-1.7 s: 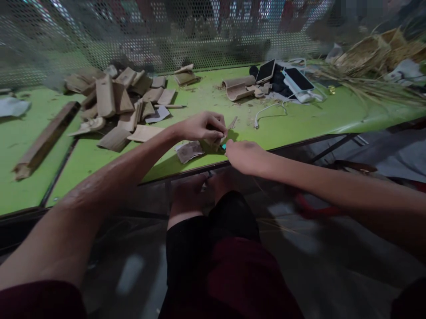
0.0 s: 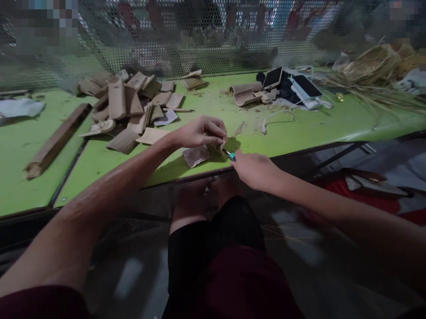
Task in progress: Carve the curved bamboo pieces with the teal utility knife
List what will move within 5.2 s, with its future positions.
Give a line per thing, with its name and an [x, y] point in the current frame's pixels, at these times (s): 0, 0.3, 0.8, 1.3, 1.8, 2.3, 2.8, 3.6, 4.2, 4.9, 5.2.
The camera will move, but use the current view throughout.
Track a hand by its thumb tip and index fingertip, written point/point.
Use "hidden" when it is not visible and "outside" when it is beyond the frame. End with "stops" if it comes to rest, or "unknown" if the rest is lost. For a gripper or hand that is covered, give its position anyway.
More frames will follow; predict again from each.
teal utility knife: [232, 157] [230, 156] [228, 157] [228, 156] [242, 149] [230, 117] [217, 103] [222, 97] [219, 100] [216, 100] [216, 101]
curved bamboo piece: [218, 147] [218, 147] [217, 147] [216, 149] [215, 152] [209, 146] [214, 149] [192, 126] [191, 126] [188, 127] [187, 129]
left hand: [225, 145]/[224, 145] [224, 145]/[224, 144] [224, 146]/[225, 145] [220, 150]/[221, 148] [212, 158]/[215, 157] [200, 137]/[205, 140] [221, 144]/[215, 143] [193, 111]/[195, 108] [191, 108]/[194, 107] [186, 110]/[196, 109] [187, 112]/[198, 110]
right hand: [234, 163]/[237, 162] [232, 163]/[236, 164] [238, 167]/[234, 166] [237, 171]/[234, 170] [242, 154]/[246, 155] [219, 111]/[220, 114] [209, 101]/[209, 100] [211, 94]/[219, 96] [210, 99]/[216, 96] [206, 101]/[212, 96] [207, 101]/[212, 96]

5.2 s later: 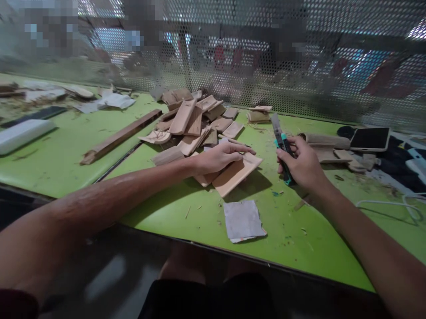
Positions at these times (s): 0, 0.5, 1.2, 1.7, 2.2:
teal utility knife: [283, 152] [282, 153] [283, 152] [281, 157] [292, 142]
curved bamboo piece: [237, 175] [237, 176] [235, 188] [239, 193] [239, 193]
left hand: [244, 156]/[256, 156] [245, 157]/[256, 157] [241, 154]/[254, 156] [246, 171]/[250, 174] [246, 174]/[249, 177]
right hand: [272, 150]/[280, 145] [271, 150]/[279, 145] [271, 151]/[277, 145] [273, 153]/[277, 146] [296, 139]/[304, 131]

